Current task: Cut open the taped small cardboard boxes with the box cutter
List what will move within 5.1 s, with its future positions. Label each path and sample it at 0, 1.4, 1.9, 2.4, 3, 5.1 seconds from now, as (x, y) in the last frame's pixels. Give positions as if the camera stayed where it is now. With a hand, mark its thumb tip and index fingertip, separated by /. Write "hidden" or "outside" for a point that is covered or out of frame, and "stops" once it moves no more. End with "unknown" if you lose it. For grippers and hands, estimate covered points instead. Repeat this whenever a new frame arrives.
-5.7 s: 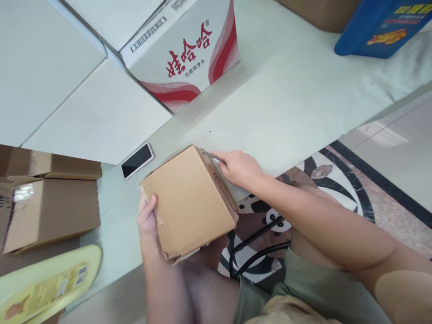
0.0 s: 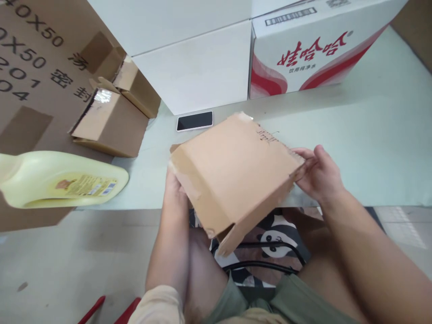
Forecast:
taped brown cardboard box: (235, 178) (322, 143) (420, 28) (369, 65) (429, 68) (429, 68)
small taped cardboard box: (111, 124) (111, 124) (111, 124) (111, 124) (114, 128) (228, 127)
right hand: (307, 145)/(292, 157) (390, 157)/(403, 151) (418, 46)/outside (312, 51)/(317, 17) (62, 145)/(74, 142) (245, 192)/(240, 159)

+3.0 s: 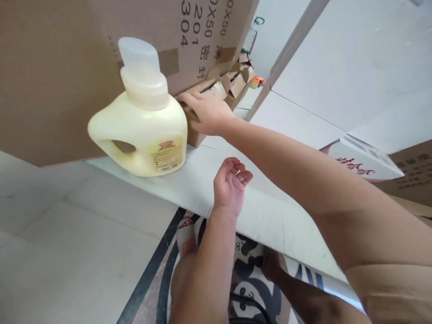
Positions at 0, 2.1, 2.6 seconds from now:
small taped cardboard box: (201, 110) (295, 174) hidden
left hand: (232, 163)/(236, 164) (288, 174)/(284, 183) unknown
right hand: (197, 104)/(187, 103) (349, 244)/(345, 214) (333, 236)/(332, 234)

